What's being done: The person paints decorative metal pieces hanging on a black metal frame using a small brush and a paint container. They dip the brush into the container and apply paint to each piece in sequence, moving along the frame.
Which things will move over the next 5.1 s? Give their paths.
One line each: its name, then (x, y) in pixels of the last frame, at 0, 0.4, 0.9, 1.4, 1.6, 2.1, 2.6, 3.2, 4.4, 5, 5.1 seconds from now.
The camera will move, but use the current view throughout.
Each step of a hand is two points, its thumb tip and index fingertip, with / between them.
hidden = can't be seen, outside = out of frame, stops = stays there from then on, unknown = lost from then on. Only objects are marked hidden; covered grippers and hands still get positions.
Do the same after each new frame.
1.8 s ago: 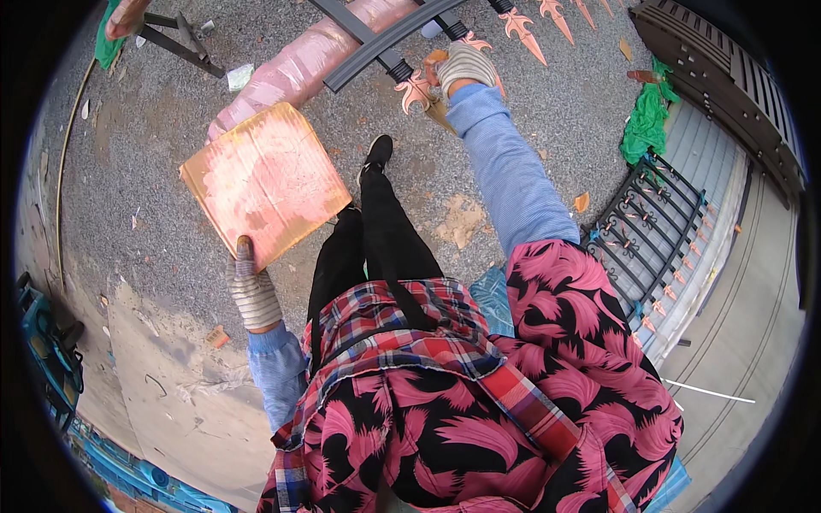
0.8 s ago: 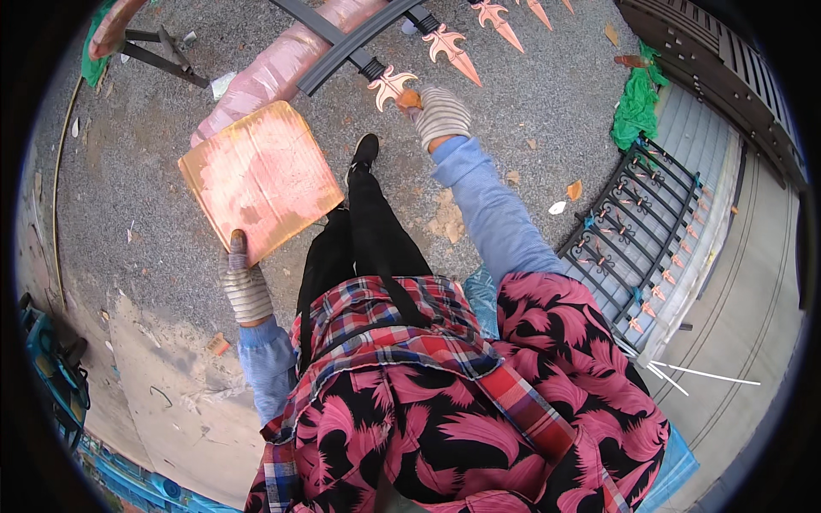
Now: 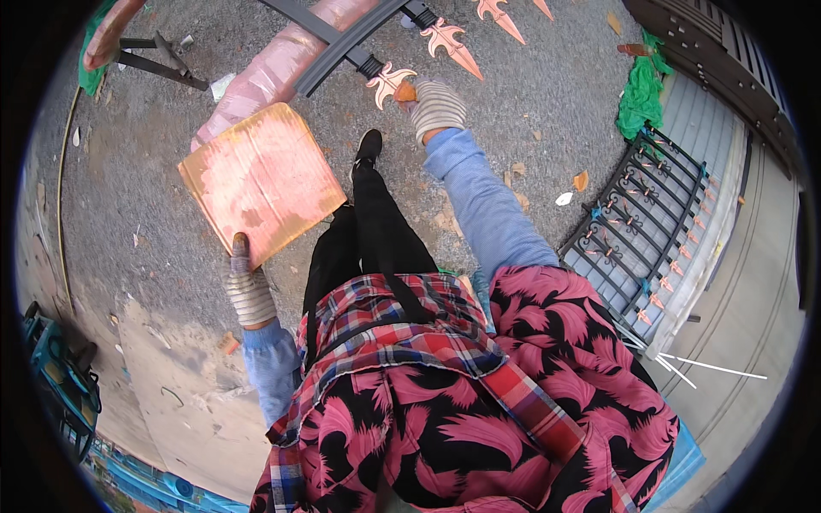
small orange sponge brush: (405, 92) (401, 76) (411, 63) (385, 78) (406, 77) (445, 123) (431, 129) (409, 76) (383, 103) (436, 112) (410, 104)
right hand: (409, 104)/(417, 95) (409, 82)/(419, 74) (405, 75)/(418, 69) (377, 86)/(392, 84) (411, 81)/(423, 74) (434, 120)/(439, 114) (421, 132)/(426, 126) (405, 98)/(420, 92) (381, 106)/(393, 96) (437, 124)/(450, 121) (417, 117)/(431, 113)

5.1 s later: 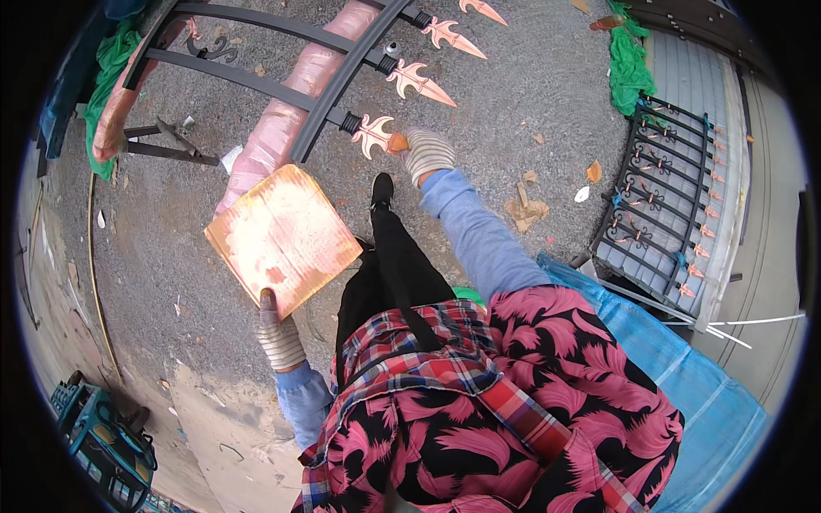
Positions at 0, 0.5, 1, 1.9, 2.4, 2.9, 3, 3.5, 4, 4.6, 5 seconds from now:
paint-covered cardboard palette: (282, 239) (273, 236) (293, 252) (310, 283) (309, 289) (308, 292) (307, 295) (303, 295) (303, 279) (324, 275) (359, 288)
small orange sponge brush: (399, 142) (517, 155) (406, 70) (418, 157) (405, 130) (355, 139) (347, 148) (390, 116) (508, 144) (463, 123) (378, 134)
left hand: (262, 295)/(268, 279) (259, 298)/(262, 277) (303, 319)/(294, 301) (327, 340)/(316, 323) (318, 343)/(312, 325) (315, 348)/(312, 331) (314, 350)/(311, 334) (311, 352)/(305, 332) (309, 343)/(301, 318) (350, 342)/(330, 320) (400, 350)/(375, 334)
right hand: (409, 153)/(421, 145) (514, 163)/(525, 154) (414, 82)/(420, 74) (417, 162)/(419, 151) (408, 139)/(421, 130) (362, 141)/(365, 135) (361, 143)/(364, 138) (388, 127)/(391, 124) (506, 152)/(514, 143) (468, 132)/(468, 120) (391, 136)/(391, 127)

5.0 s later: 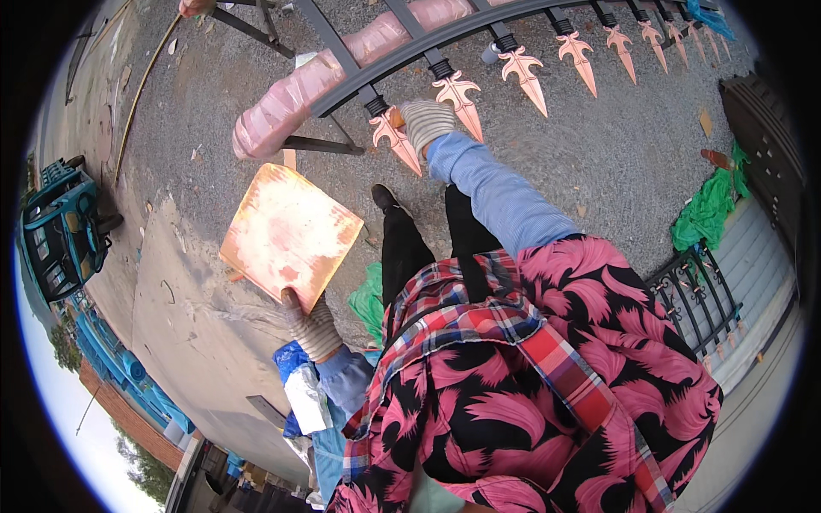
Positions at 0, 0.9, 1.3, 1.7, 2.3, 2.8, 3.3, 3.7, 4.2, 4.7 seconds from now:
paint-covered cardboard palette: (290, 235) (289, 221) (316, 156) (382, 110) (386, 108) (413, 83) (341, 118) (341, 156) (340, 192) (345, 212)
small orange sponge brush: (396, 118) (527, 139) (590, 74) (564, 70) (674, 74) (660, 87) (662, 84) (569, 77) (530, 81) (480, 46)
left hand: (283, 299)/(283, 276) (282, 284)/(287, 259) (308, 226)/(307, 204) (380, 179)/(359, 165) (397, 165)/(379, 155) (421, 139)/(397, 132) (356, 180)/(337, 170) (354, 224)/(340, 208) (352, 251)/(346, 235) (353, 264)/(352, 250)
right hand: (406, 126)/(412, 118) (526, 154)/(538, 141) (588, 80)/(597, 80) (568, 76)/(574, 71) (669, 75)/(676, 75) (657, 83)/(661, 86) (664, 86)/(670, 88) (577, 87)/(580, 74) (534, 88)/(537, 76) (483, 57)/(487, 49)

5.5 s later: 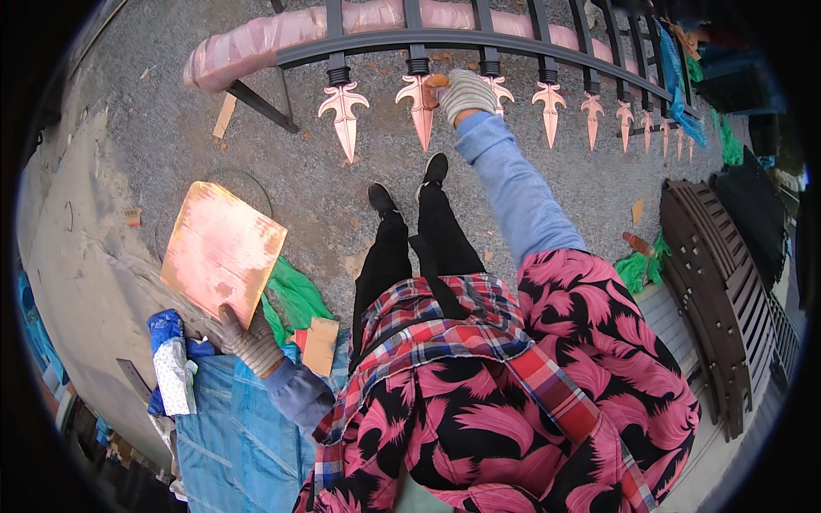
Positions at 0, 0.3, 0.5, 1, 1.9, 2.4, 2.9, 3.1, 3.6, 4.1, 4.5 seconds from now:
paint-covered cardboard palette: (222, 253) (220, 247) (222, 235) (217, 210) (491, 204) (471, 263) (542, 297) (550, 315) (617, 277) (610, 274) (601, 284)
small orange sponge brush: (437, 81) (436, 81) (418, 119) (570, 189) (656, 208) (670, 189) (694, 202) (697, 167) (685, 156) (681, 145) (696, 147)
left hand: (221, 312)/(225, 293) (218, 309)/(224, 288) (216, 305)/(225, 277) (207, 285)/(211, 253) (461, 403)/(409, 291) (462, 431)/(400, 337) (527, 404)/(490, 345) (543, 407)/(509, 360) (620, 369)/(585, 325) (615, 365)/(578, 324) (606, 376)/(564, 332)
right hand: (432, 93)/(438, 85) (431, 95)/(440, 86) (414, 131)/(420, 124) (566, 202)/(581, 193) (652, 217)/(658, 212) (667, 203)/(668, 202) (688, 210)/(695, 206) (693, 177)/(700, 170) (688, 160)/(692, 155) (682, 158)/(683, 151) (695, 159)/(693, 156)

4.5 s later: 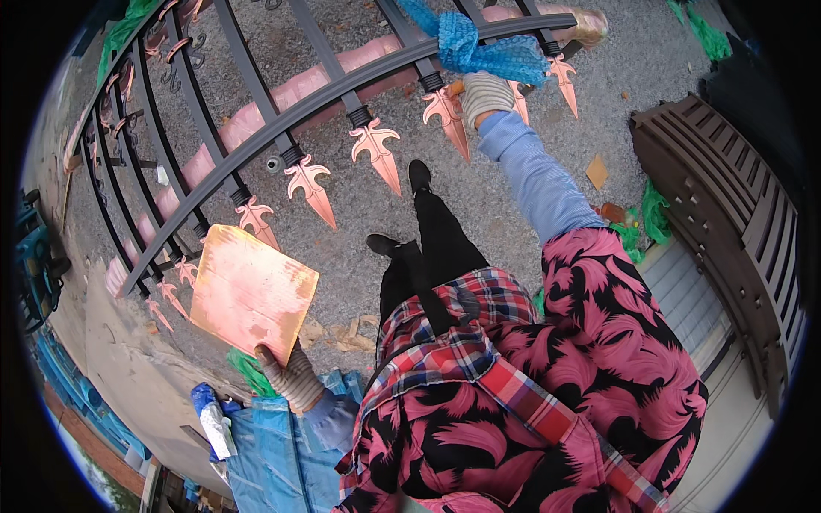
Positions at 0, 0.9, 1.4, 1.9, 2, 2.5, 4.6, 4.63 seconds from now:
paint-covered cardboard palette: (253, 292) (256, 294) (263, 301) (262, 319) (261, 322) (251, 336) (195, 339) (194, 339)
small orange sponge brush: (455, 88) (475, 121) (429, 97) (460, 86) (475, 85) (312, 166) (247, 222) (255, 227)
left hand: (259, 354)/(257, 328) (259, 358)/(257, 334) (267, 363)/(266, 338) (273, 377)/(270, 355) (272, 379)/(269, 357) (265, 388)/(263, 365) (196, 376)/(202, 359) (196, 375)/(202, 359)
right hand: (460, 101)/(465, 98) (474, 135)/(484, 126) (435, 101)/(447, 96) (467, 92)/(472, 85) (475, 95)/(481, 87) (319, 175)/(329, 162) (250, 232)/(255, 226) (255, 236)/(257, 231)

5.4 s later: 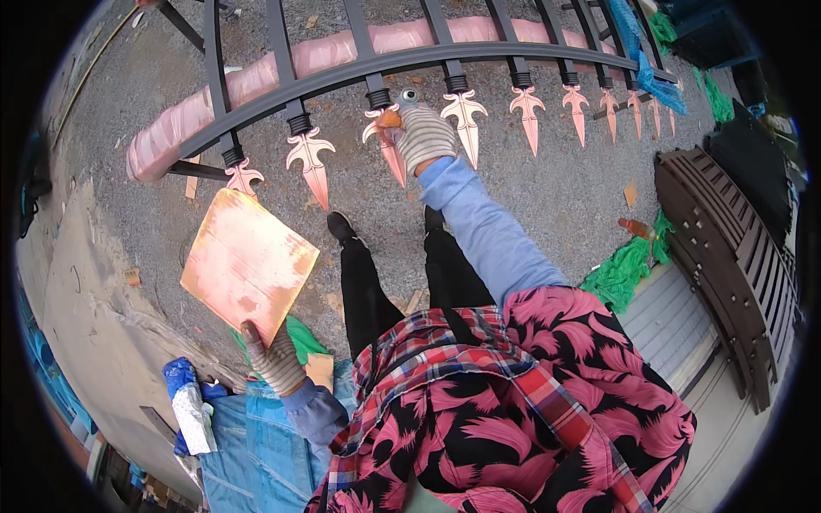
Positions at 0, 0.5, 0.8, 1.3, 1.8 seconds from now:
paint-covered cardboard palette: (249, 264) (207, 259) (196, 266) (180, 249) (180, 214)
small orange sponge brush: (389, 119) (421, 108) (420, 112) (426, 173) (521, 239)
left hand: (243, 329)/(246, 304) (194, 316)/(204, 294) (186, 323)/(197, 300) (174, 316)/(181, 286) (166, 293)/(175, 252)
right hand: (389, 134)/(400, 119) (419, 118)/(426, 113) (420, 121)/(436, 113) (417, 179)/(426, 171) (513, 247)/(528, 240)

